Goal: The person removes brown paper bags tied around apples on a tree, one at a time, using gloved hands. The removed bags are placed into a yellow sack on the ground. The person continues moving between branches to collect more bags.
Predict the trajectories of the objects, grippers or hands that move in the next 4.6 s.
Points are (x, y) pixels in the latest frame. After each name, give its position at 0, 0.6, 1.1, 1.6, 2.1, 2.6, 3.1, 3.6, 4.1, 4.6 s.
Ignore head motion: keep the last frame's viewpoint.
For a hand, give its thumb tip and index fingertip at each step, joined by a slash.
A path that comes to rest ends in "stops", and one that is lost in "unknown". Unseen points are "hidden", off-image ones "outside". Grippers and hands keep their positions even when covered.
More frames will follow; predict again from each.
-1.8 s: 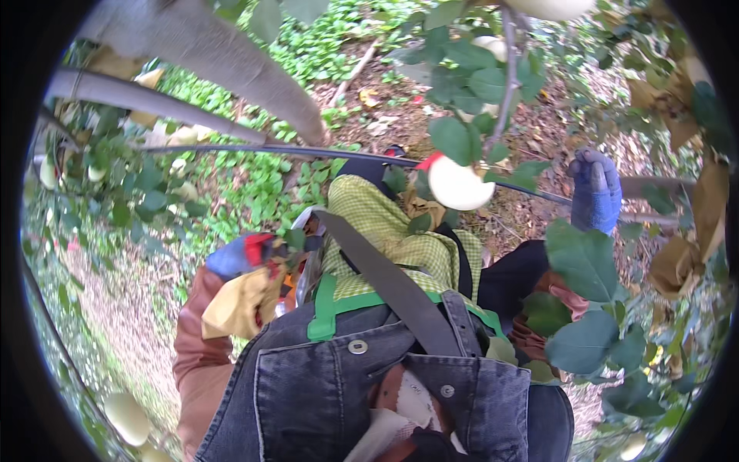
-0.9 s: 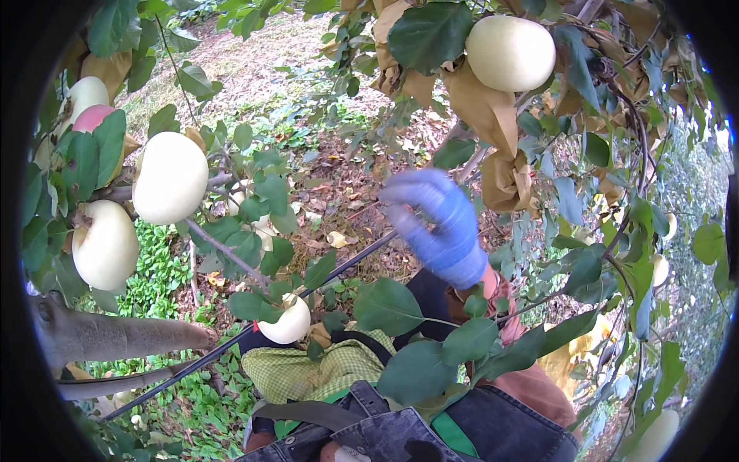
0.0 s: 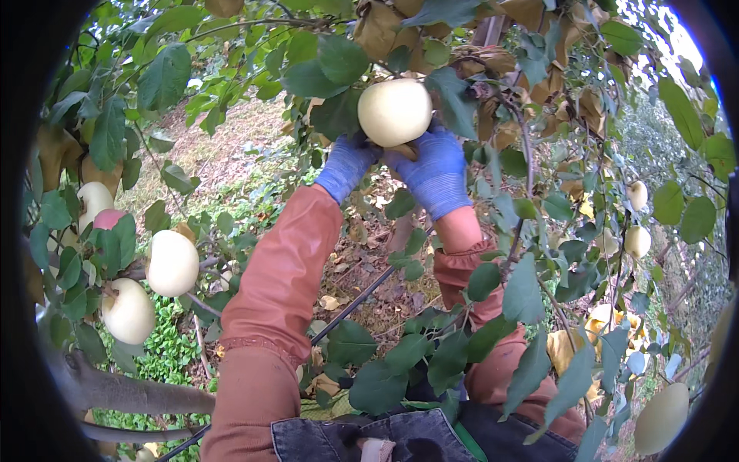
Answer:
brown paper bag with red lining: (404, 150) (405, 156) (391, 178) (387, 285) (449, 248) (443, 237) (425, 304) (488, 318) (481, 346) (401, 348)
brown paper bag with red lining: (456, 218) (456, 218) (456, 218) (456, 218) (450, 213) (447, 216) (410, 266) hidden hidden hidden
left hand: (374, 146)/(373, 129) (389, 140)/(378, 118) (334, 146)/(335, 140) (395, 243)/(402, 240) (440, 218)/(451, 194) (439, 202)/(440, 193) (406, 245)/(405, 243) (365, 305)/(355, 299) (354, 303)/(348, 301) (348, 302)/(346, 301)
right hand: (388, 153)/(397, 136) (407, 152)/(411, 130) (414, 206)/(411, 192) (397, 282)/(407, 253) (444, 231)/(461, 215) (462, 235)/(469, 224) (444, 284)/(444, 266) (501, 308)/(505, 293) (501, 312)/(502, 300) (399, 326)/(399, 320)

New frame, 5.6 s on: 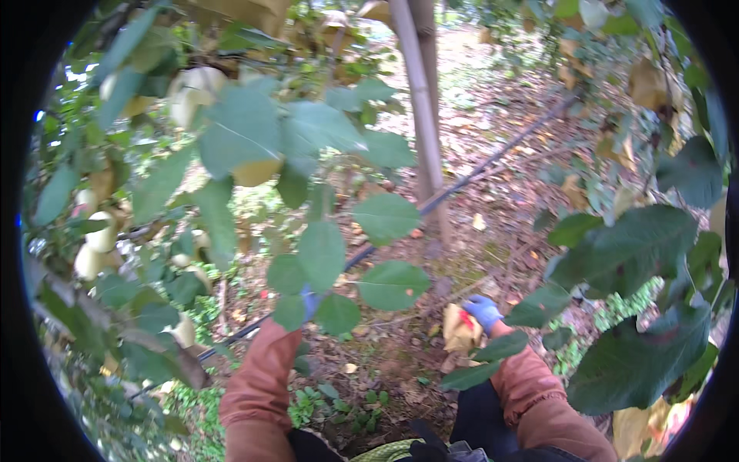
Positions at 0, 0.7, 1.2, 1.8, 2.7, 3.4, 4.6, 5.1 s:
brown paper bag with red lining: (461, 329) (431, 287) (414, 136) outside (334, 46) (447, 226) outside outside
brown paper bag with red lining: hidden (245, 8) (245, 8) (260, 21) (283, 8) (423, 152) hidden hidden
left hand: (321, 287)/(321, 284) (323, 296)/(321, 294) (274, 246)/(274, 232) outside (178, 74)/(166, 61) (444, 152)/(441, 119) outside unknown
right hand: (463, 305)/(464, 303) (437, 260)/(439, 260) (426, 79)/(421, 76) outside outside (423, 164)/(422, 117) outside outside

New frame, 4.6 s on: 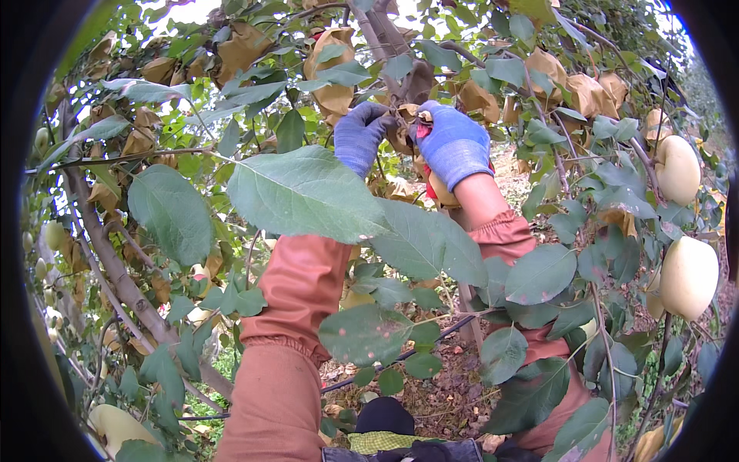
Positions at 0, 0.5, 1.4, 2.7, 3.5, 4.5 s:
brown paper bag with red lining: (442, 188) (440, 182) (450, 260) (437, 289) (450, 311) (493, 417)
brown paper bag with red lining: (402, 127) (401, 128) (428, 224) hidden hidden hidden
brown paper bag with red lining: (333, 74) (333, 74) hidden (343, 71) (325, 109) (487, 355)
left hand: (388, 122)/(388, 115) (353, 102)/(356, 110) (425, 207)/(425, 198) (330, 120)/(340, 106) (329, 154)/(333, 151) (500, 385)/(511, 372)
right hand: (416, 130)/(423, 116) (430, 128)/(443, 125) (452, 228)/(459, 221) (449, 277)/(453, 263) (455, 295)/(460, 274) (504, 372)/(520, 348)

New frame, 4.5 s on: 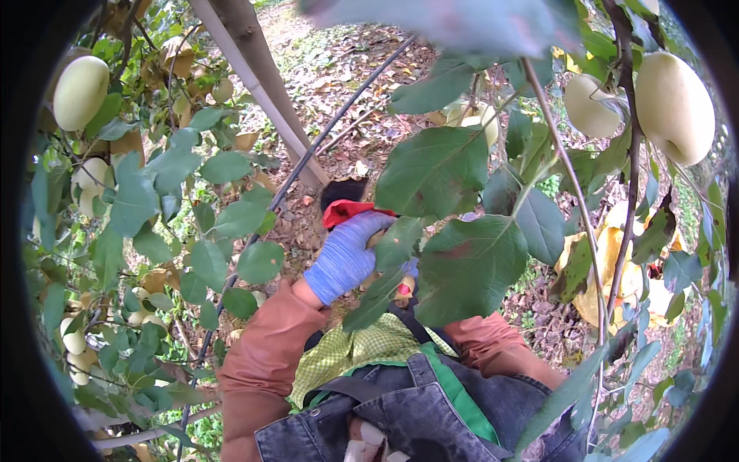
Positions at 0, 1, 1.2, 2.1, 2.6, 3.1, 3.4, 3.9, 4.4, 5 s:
brown paper bag with red lining: (398, 283) (467, 311) (454, 345) (655, 394) (647, 219) (607, 283) hidden hidden hidden hidden
yellow woven sack: (612, 268) (612, 268) (612, 268) (612, 268) (612, 268) (611, 268) (620, 261) (643, 242) (656, 233) (681, 135)
left hand: (387, 243)/(394, 222) (407, 331)/(424, 299) (428, 332)/(445, 305) (576, 311)/(568, 288) (609, 286)/(594, 273) (613, 245)/(605, 243) (639, 288)/(631, 288) (628, 263)/(620, 262) (633, 228)/(623, 228) (627, 116)/(617, 116)
right hand: (381, 221)/(389, 183) (476, 300)/(472, 298) (508, 325)/(504, 323) (655, 393)/(651, 398) (651, 235)/(654, 230) (615, 281)/(611, 278) (590, 276)/(591, 269) (638, 269)/(637, 265) (645, 263)/(641, 264) (669, 167)/(666, 168)

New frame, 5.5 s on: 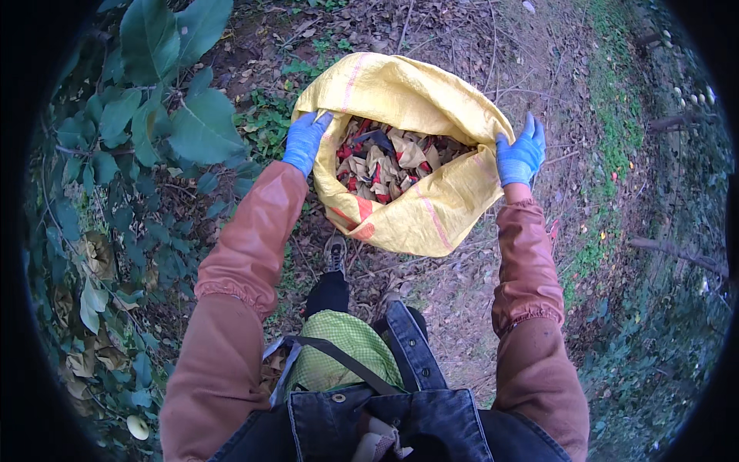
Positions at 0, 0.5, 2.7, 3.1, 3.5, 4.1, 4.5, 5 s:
yellow woven sack: (398, 156) (411, 148) hidden hidden hidden hidden hidden hidden
left hand: (328, 116)/(326, 116) (344, 78)/(326, 77) (236, 399)/(236, 392) unknown
right hand: (500, 133)/(522, 117) (466, 226)/(466, 227) (155, 370)/(155, 358) unknown

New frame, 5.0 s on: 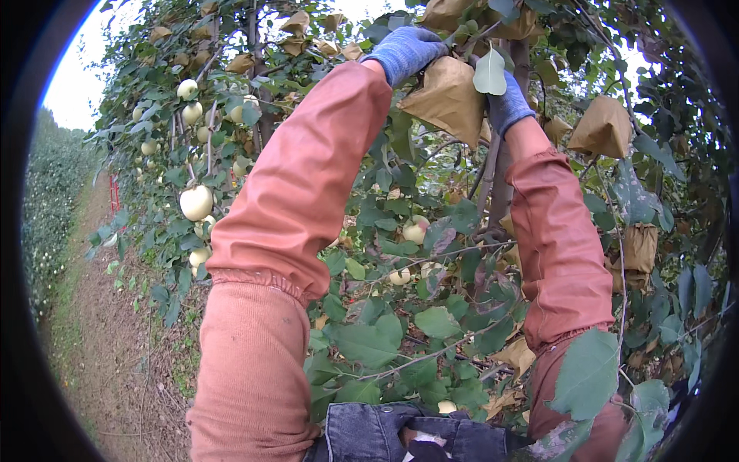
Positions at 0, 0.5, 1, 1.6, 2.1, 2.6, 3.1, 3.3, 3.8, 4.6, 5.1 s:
brown paper bag with red lining: (447, 98) (466, 114) (458, 109) (466, 119) (431, 215) (473, 132) (485, 134) (493, 136) (500, 203) (484, 197) (443, 229)
brown paper bag with red lining: hidden hidden hidden hidden (444, 104) (454, 114) (449, 110) (451, 113) (471, 133) (464, 152) (464, 149)
left hand: (444, 48)/(437, 42) (462, 69)/(460, 64) (466, 63)/(462, 62) (399, 57)/(395, 60) (441, 170)/(441, 158) (436, 119)/(431, 96) (433, 109)/(427, 106) (405, 99)/(399, 104) (413, 147)/(409, 141) (429, 179)/(426, 172) (451, 195)/(453, 182)
right hand: (475, 61)/(468, 61) (488, 82)/(486, 69) (486, 71)/(481, 69) (513, 107)/(509, 108) (433, 168)/(443, 154) (460, 133)/(477, 108) (482, 128)/(482, 113) (487, 127)/(495, 117) (513, 158)/(519, 155) (471, 155)/(476, 134) (452, 201)/(460, 187)

